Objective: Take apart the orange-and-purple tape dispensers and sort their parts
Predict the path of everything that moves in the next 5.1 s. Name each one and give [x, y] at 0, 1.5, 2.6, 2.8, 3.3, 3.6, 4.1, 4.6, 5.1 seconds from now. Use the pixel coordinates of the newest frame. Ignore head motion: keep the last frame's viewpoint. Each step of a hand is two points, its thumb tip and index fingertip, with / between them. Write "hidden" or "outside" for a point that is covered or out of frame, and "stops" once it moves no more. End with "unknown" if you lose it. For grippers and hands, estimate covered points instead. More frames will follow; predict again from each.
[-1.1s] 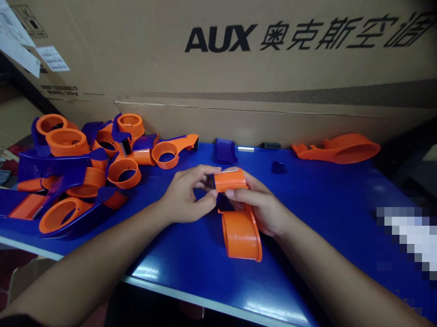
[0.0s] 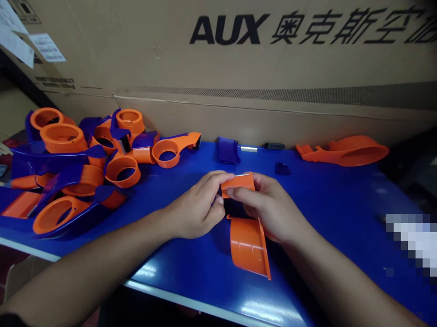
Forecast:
orange tape dispenser body: [247, 227] [246, 230] [276, 271] [286, 286] [292, 270] [274, 236] [262, 226] [266, 224] [267, 224]
small purple plastic clip: hidden hidden hidden [290, 195] [296, 187] stops
serrated metal blade: [240, 174] [237, 175] [312, 211] hidden hidden [280, 187] [251, 174] [247, 175] [237, 178]

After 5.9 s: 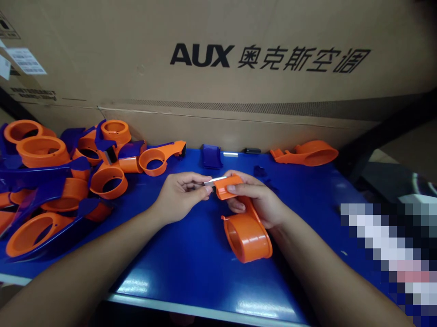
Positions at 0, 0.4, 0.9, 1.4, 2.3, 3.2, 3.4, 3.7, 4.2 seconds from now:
orange tape dispenser body: [244, 221] [251, 220] [255, 224] [253, 223] [256, 223] [271, 218] [283, 231] [276, 228] [272, 223]
serrated metal blade: [215, 181] [206, 182] [238, 154] [236, 156] [232, 158] stops
black plastic roller: hidden [216, 192] [220, 195] [219, 194] [222, 194] [211, 170] [239, 161] [258, 159] [257, 161]
left hand: [213, 188]/[212, 179] [201, 177]/[202, 179] [238, 158]/[239, 156] unknown
right hand: [227, 188]/[230, 183] [232, 186]/[228, 183] [233, 192]/[231, 186] [232, 192]/[230, 186] [235, 189]/[234, 185] [252, 179]/[244, 174] [257, 188]/[252, 183] [252, 191]/[251, 186] [252, 184]/[253, 180]

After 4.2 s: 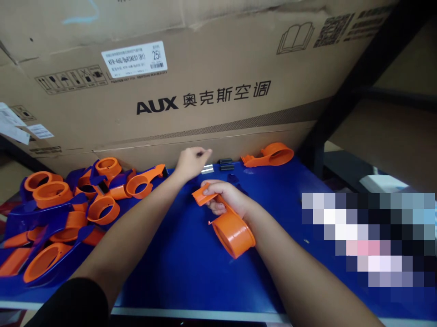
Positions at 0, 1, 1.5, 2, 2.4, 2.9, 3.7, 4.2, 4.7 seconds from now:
orange tape dispenser body: [229, 223] [265, 170] [288, 173] [270, 174] stops
orange-and-purple tape dispenser: [144, 182] [144, 182] [144, 182] [144, 182] [144, 182] [146, 178] [142, 166] [178, 184] [182, 197]
serrated metal blade: hidden hidden hidden hidden hidden hidden hidden [205, 165] [186, 185]
left hand: [210, 153]/[209, 157] [263, 193]/[261, 163] [280, 188]/[285, 171] [238, 155]/[238, 147] [181, 168]/[181, 164] [154, 185]/[143, 168] [151, 174]/[139, 160] [184, 192]/[177, 169] [194, 204]/[195, 192]

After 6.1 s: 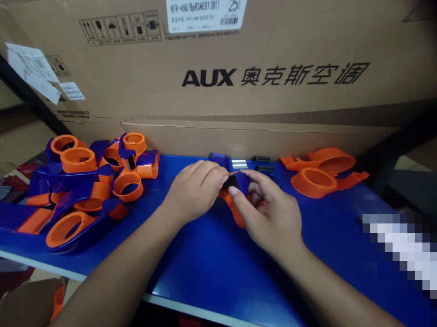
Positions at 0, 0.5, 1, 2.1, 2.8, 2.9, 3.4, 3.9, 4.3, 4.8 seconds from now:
orange-and-purple tape dispenser: [234, 199] [233, 201] [236, 202] [260, 214] [271, 210] [271, 211] [271, 212] [240, 204] [233, 201] [232, 200]
serrated metal blade: [231, 174] [229, 172] [212, 166] [213, 186] [250, 173] [251, 173] [248, 162] [210, 181] [215, 184] [216, 187]
curved purple plastic cover: [241, 182] [240, 181] [242, 180] [218, 206] [225, 201] [225, 202] [225, 200] [225, 197] [228, 194] [229, 194]
left hand: [224, 178]/[226, 175] [223, 178]/[223, 175] [206, 163]/[207, 164] [212, 179]/[210, 184] [253, 167]/[249, 169] [254, 167]/[249, 169] [249, 154]/[242, 157] [206, 179]/[206, 179] [210, 182]/[210, 182] [212, 186]/[213, 186]
right hand: [232, 188]/[238, 171] [230, 187]/[236, 172] [232, 184]/[237, 174] [219, 211]/[224, 206] [227, 206]/[231, 203] [226, 206]/[232, 203] [227, 204]/[231, 199] [224, 202]/[228, 192] [223, 199]/[227, 185] [226, 199]/[229, 187]

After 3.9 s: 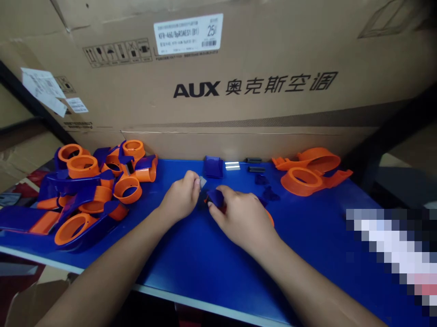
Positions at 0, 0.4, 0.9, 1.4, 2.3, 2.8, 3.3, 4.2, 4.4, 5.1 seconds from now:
orange-and-purple tape dispenser: [227, 203] [222, 201] [223, 200] [228, 205] [240, 202] [222, 207] [260, 213] [223, 206] stops
serrated metal blade: [202, 183] [206, 185] [208, 189] [212, 184] [236, 173] stops
left hand: [198, 181]/[199, 181] [201, 183]/[202, 183] [204, 187]/[205, 187] [214, 183]/[215, 181] [224, 160]/[225, 158] [214, 207]/[217, 198] [215, 206]/[213, 198] [210, 206]/[212, 192] [208, 205]/[210, 195] [210, 207]/[213, 198]

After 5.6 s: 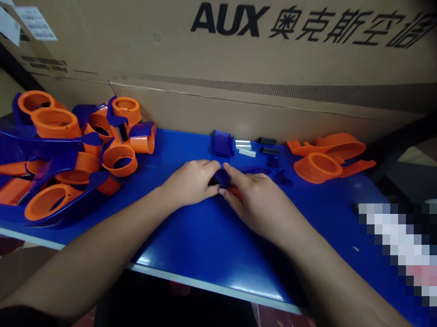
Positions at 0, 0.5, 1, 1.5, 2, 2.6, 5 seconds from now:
orange-and-purple tape dispenser: [236, 186] [245, 180] [243, 180] [247, 175] [247, 172] [241, 179] [245, 177]
curved purple plastic cover: [221, 178] [219, 182] [217, 194] [221, 195] [220, 191] [219, 187] [209, 166]
left hand: [218, 183]/[217, 173] [219, 191]/[220, 171] [229, 206]/[229, 192] [228, 198]/[225, 192] [227, 189]/[225, 191] [220, 197]/[229, 179] [195, 181]/[208, 179]
right hand: [226, 187]/[223, 164] [229, 195]/[220, 162] [228, 200]/[217, 158] [219, 198]/[222, 155] [220, 192]/[222, 180] [218, 199]/[219, 174] [235, 185]/[252, 179]

